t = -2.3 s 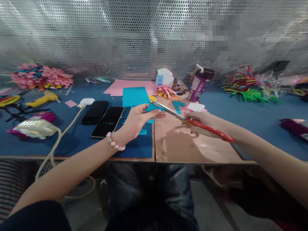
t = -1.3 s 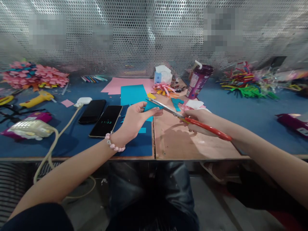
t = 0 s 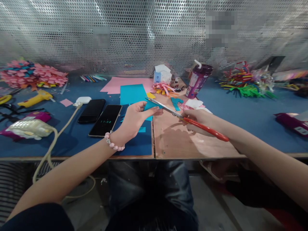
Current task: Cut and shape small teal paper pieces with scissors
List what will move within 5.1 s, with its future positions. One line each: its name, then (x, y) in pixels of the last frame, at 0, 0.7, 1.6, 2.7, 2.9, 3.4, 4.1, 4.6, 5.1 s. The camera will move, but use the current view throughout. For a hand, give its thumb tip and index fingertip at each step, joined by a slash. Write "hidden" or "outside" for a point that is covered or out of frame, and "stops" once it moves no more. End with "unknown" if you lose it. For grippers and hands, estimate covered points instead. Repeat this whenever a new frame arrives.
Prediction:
red-handled scissors: (185, 119) (185, 120) (185, 120) (189, 101) (173, 101) (162, 98) (165, 109) (166, 116) (168, 114)
small teal paper piece: (151, 105) (151, 105) (152, 107) (153, 104) (153, 105) (153, 104) (160, 117) (159, 119) (163, 121)
left hand: (160, 107)/(159, 107) (161, 108)/(159, 107) (161, 110)/(159, 109) (153, 104)/(151, 106) (153, 103)/(153, 102) (154, 103)/(151, 104) (162, 119)/(160, 114) (164, 126)/(166, 123) (168, 128)/(169, 127)
right hand: (187, 124)/(183, 123) (187, 125)/(183, 124) (187, 125)/(186, 126) (177, 108)/(179, 112) (164, 108)/(168, 107) (155, 111)/(159, 106) (168, 123)/(167, 119) (170, 122)/(171, 121) (171, 119)/(171, 119)

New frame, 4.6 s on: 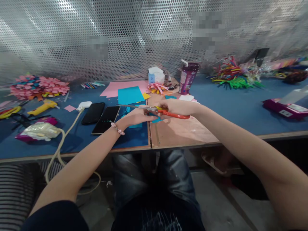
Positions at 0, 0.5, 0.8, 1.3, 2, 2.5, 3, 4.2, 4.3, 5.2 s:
red-handled scissors: (158, 110) (160, 108) (163, 98) (171, 100) (164, 107) (162, 109) stops
small teal paper piece: (153, 113) (156, 115) (153, 113) (142, 100) (140, 98) stops
left hand: (157, 119)/(159, 116) (160, 120)/(162, 120) (158, 109)/(157, 114) (143, 98)/(142, 97) (138, 94)/(137, 96) (135, 93)/(134, 97) (136, 93)/(134, 97) stops
right hand: (162, 115)/(163, 114) (163, 112)/(163, 112) (159, 108)/(161, 102) (166, 108)/(169, 110) (164, 112)/(168, 115) (160, 113)/(166, 116) stops

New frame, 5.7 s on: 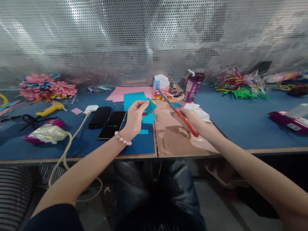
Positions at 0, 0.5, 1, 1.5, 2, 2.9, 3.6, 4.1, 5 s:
red-handled scissors: (177, 112) (164, 116) (166, 120) (167, 125) stops
small teal paper piece: (151, 107) (145, 105) (147, 111) (145, 107) (146, 107) (147, 107) (144, 107) (144, 109) (146, 105)
left hand: (149, 102)/(148, 105) (144, 101)/(143, 103) (148, 107)/(146, 108) (144, 105)/(142, 106) (151, 114)/(147, 104) (144, 108)/(141, 105) (143, 106)/(139, 105) (143, 107)/(141, 105) (145, 107)/(145, 105)
right hand: (174, 115)/(178, 120) (163, 115)/(170, 117) unknown

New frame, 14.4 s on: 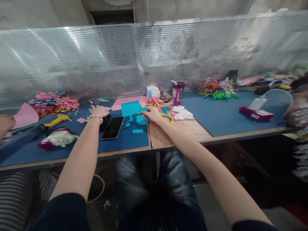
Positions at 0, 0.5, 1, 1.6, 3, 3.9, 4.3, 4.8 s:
pink and teal paper scraps: hidden (102, 103) (132, 111) hidden hidden hidden hidden hidden
right hand: (141, 112)/(144, 114) (142, 111)/(145, 113) (143, 112)/(144, 113) (141, 114)/(142, 115) (140, 112)/(141, 115) (140, 113)/(142, 115) (140, 113)/(141, 113) (140, 114)/(141, 108)

